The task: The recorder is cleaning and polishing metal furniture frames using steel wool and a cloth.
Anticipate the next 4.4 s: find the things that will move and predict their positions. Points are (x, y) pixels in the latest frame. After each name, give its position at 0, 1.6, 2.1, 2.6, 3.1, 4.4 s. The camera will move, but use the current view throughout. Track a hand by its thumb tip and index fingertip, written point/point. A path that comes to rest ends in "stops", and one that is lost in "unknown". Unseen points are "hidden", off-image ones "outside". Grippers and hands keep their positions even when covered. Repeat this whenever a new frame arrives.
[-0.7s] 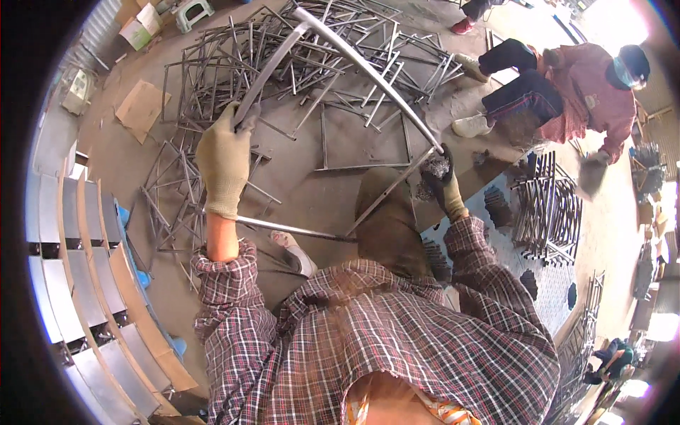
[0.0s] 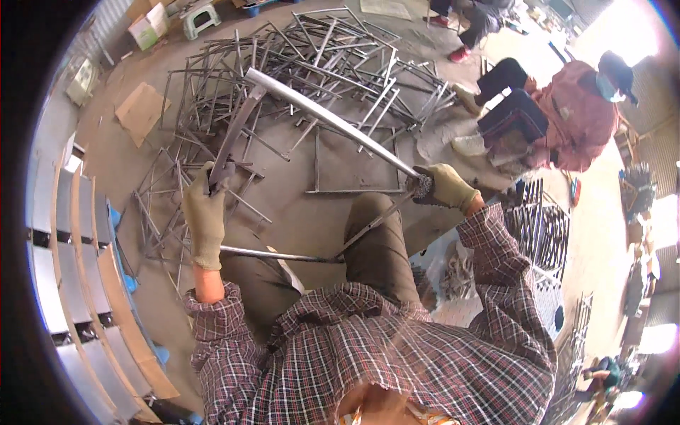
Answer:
rectangular metal tube frame: (335, 123) (308, 104) (286, 179) (340, 99) (334, 175) (359, 113)
steel wool ball: (420, 187) hidden hidden (433, 100) hidden hidden
left hand: (223, 179)/(216, 162) (337, 260)/(340, 248) (272, 220)/(272, 189) (263, 172)/(289, 177) (320, 174)/(335, 165) (274, 187)/(301, 188)
right hand: (417, 197)/(415, 176) outside (319, 118)/(315, 103) (433, 101)/(436, 69) (383, 103)/(384, 72) (435, 108)/(428, 83)

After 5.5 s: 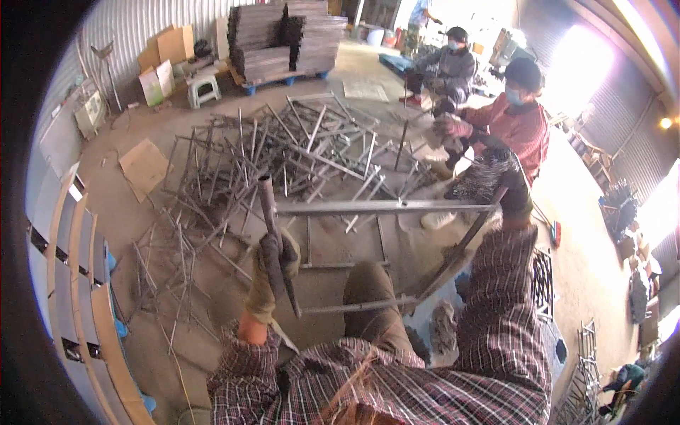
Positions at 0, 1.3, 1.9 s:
rectangular metal tube frame: (377, 207) (355, 202) (355, 205)
steel wool ball: (483, 178) (473, 191) (461, 215)
left hand: (272, 237)/(288, 253) (275, 244)/(294, 260) (265, 251)/(285, 264)
right hand: (502, 166)/(493, 143) (477, 165)/(474, 156) (447, 207)/(458, 190)

